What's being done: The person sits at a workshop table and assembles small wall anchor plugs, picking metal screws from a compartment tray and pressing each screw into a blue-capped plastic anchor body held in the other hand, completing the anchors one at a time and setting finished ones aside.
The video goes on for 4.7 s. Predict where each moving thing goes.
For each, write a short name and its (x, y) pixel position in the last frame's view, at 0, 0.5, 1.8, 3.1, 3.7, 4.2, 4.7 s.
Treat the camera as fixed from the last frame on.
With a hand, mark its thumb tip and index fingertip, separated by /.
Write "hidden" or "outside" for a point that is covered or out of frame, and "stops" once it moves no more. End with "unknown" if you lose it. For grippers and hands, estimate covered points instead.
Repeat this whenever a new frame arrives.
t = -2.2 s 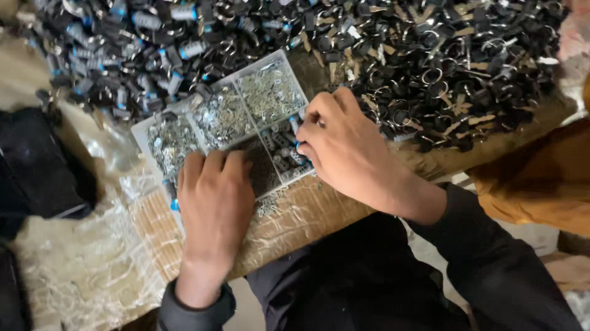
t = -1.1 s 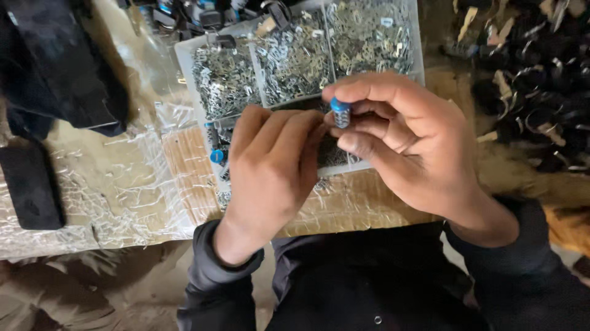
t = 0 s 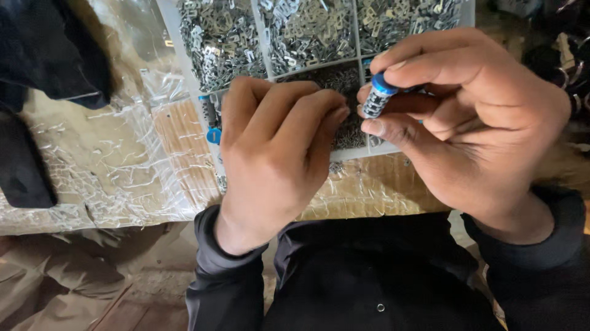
blue-capped grey slotted cylinder: (378, 97) (395, 105) (384, 103) (411, 80) (404, 97) (404, 94) (398, 108)
left hand: (339, 110)/(338, 102) (369, 119)/(365, 108) (362, 117)/(346, 120) (370, 96)/(360, 83) (394, 115)/(380, 100) (389, 117)/(373, 100) (393, 125)/(372, 114)
right hand: (380, 112)/(397, 72) (402, 115)/(414, 79) (389, 117)/(396, 82) (405, 97)/(424, 47) (409, 113)/(425, 71) (402, 112)/(421, 67) (394, 130)/(406, 86)

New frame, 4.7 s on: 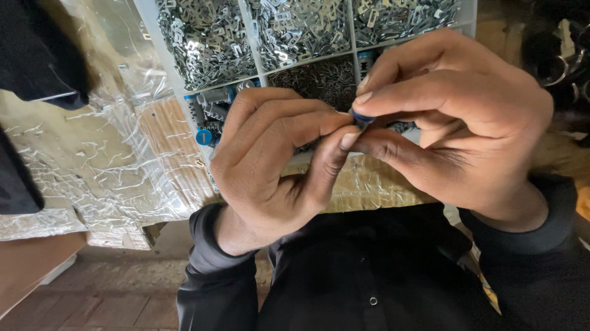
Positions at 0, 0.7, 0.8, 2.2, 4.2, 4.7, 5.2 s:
blue-capped grey slotted cylinder: (362, 118) (371, 101) (371, 93) (366, 113) (461, 269) (552, 221) (518, 164)
pair of black-headed keys on a ring: hidden hidden hidden hidden hidden (435, 256) (476, 178)
left hand: (356, 135)/(337, 124) (354, 108)/(332, 90) (340, 108)/(324, 102) (339, 126)/(329, 122) unknown
right hand: (360, 138)/(368, 97) (362, 116)/(374, 68) (370, 108)/(383, 51) (365, 125)/(381, 92) (448, 278)/(475, 261) (519, 243)/(579, 219) (493, 177)/(547, 150)

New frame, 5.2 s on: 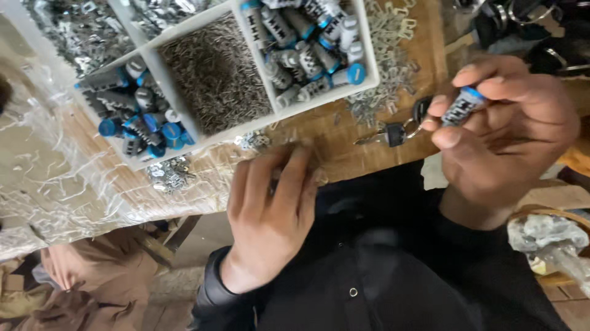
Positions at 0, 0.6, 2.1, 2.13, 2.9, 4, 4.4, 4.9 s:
blue-capped grey slotted cylinder: (462, 107) (380, 213) (311, 215) (309, 215) (324, 236) (350, 212) (328, 213) (354, 225)
left hand: (314, 165)/(310, 138) (305, 185)/(303, 168) (302, 216)/(289, 212) (300, 216)/(286, 214) (244, 185)/(193, 161) (340, 216)/(337, 215) (323, 219)/(315, 219) (338, 217)/(333, 186)
right hand: (440, 127)/(487, 84) (383, 237)/(390, 202) (315, 231)/(313, 203) (312, 231)/(310, 203) (329, 248)/(319, 223) (356, 228)/(352, 200) (333, 235)/(330, 206) (358, 250)/(354, 217)

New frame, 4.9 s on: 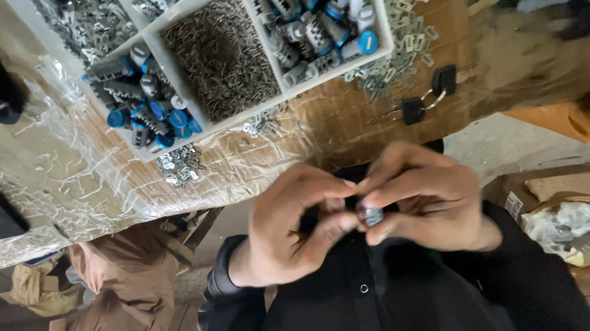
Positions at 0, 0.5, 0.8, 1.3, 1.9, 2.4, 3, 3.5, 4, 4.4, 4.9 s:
blue-capped grey slotted cylinder: (372, 214) (413, 202) (385, 199) (340, 242) (331, 199) (342, 216) (338, 199) (349, 202) (361, 205) (351, 204) (315, 217)
left hand: (354, 205)/(347, 173) (357, 165)/(334, 130) (325, 200)/(320, 198) (328, 243)/(317, 228) (275, 194)/(231, 165) (265, 194)/(252, 189) (338, 220)/(331, 211) (317, 244)/(312, 224) (312, 176)/(300, 156) (308, 187)/(301, 189) (311, 233)/(305, 224)
right hand: (376, 240)/(371, 205) (414, 223)/(424, 196) (389, 215)/(388, 183) (343, 246)/(330, 216) (339, 220)/(328, 188) (350, 228)/(338, 192) (348, 219)/(337, 188) (332, 243)/(321, 220) (363, 225)/(361, 188) (355, 222)/(348, 187) (327, 228)/(312, 199)

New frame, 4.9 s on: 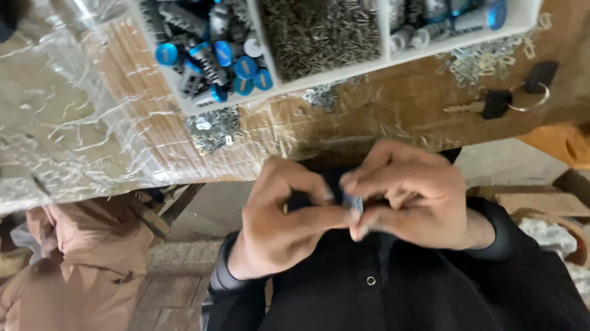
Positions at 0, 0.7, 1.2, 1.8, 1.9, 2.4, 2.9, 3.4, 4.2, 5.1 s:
blue-capped grey slotted cylinder: (354, 206) (396, 204) (383, 207) (377, 193) (371, 184) (380, 232) (525, 156) (355, 207) hidden hidden
pair of black-headed keys on a ring: (519, 95) (519, 95) (519, 95) (519, 95) (519, 95) (519, 95) (450, 199) (305, 223) hidden hidden
left hand: (344, 221)/(345, 212) (302, 149)/(241, 112) (317, 160)/(259, 116) (300, 180)/(293, 184) (320, 197)/(317, 200) (371, 245)/(383, 204) (442, 182)/(430, 152) (346, 219)/(332, 206) outside (366, 5)/outside
right hand: (365, 219)/(354, 186) (399, 220)/(396, 182) (385, 223)/(383, 192) (380, 206)/(378, 171) (375, 201)/(375, 165) (396, 250)/(382, 215) (531, 155)/(543, 138) (377, 205)/(373, 201) outside (386, 25)/outside

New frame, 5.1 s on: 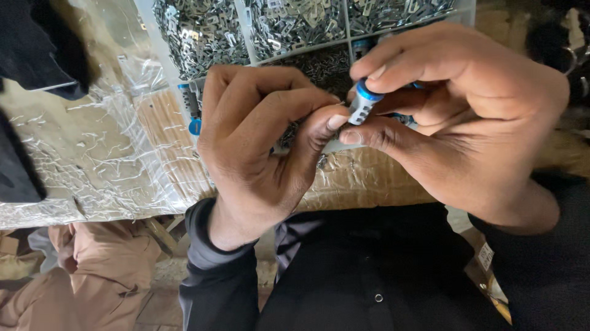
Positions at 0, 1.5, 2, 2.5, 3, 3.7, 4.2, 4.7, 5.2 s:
blue-capped grey slotted cylinder: (363, 102) (359, 106) (354, 110) (351, 122) (363, 96) (359, 110) (362, 116) (362, 90) (363, 108)
left hand: (342, 112)/(330, 95) (328, 126)/(318, 121) (327, 125)/(311, 118) (341, 114)/(325, 99) (329, 115)/(303, 100) (320, 124)/(292, 116) (330, 122)/(294, 102) (330, 106)/(310, 97) (331, 120)/(299, 110)
right hand: (360, 121)/(376, 73) (366, 128)/(371, 81) (358, 130)/(364, 87) (360, 130)/(373, 86) (375, 115)/(382, 69) (361, 139)/(367, 94) (363, 141)/(368, 87) (368, 117)/(377, 68) (363, 134)/(379, 86)

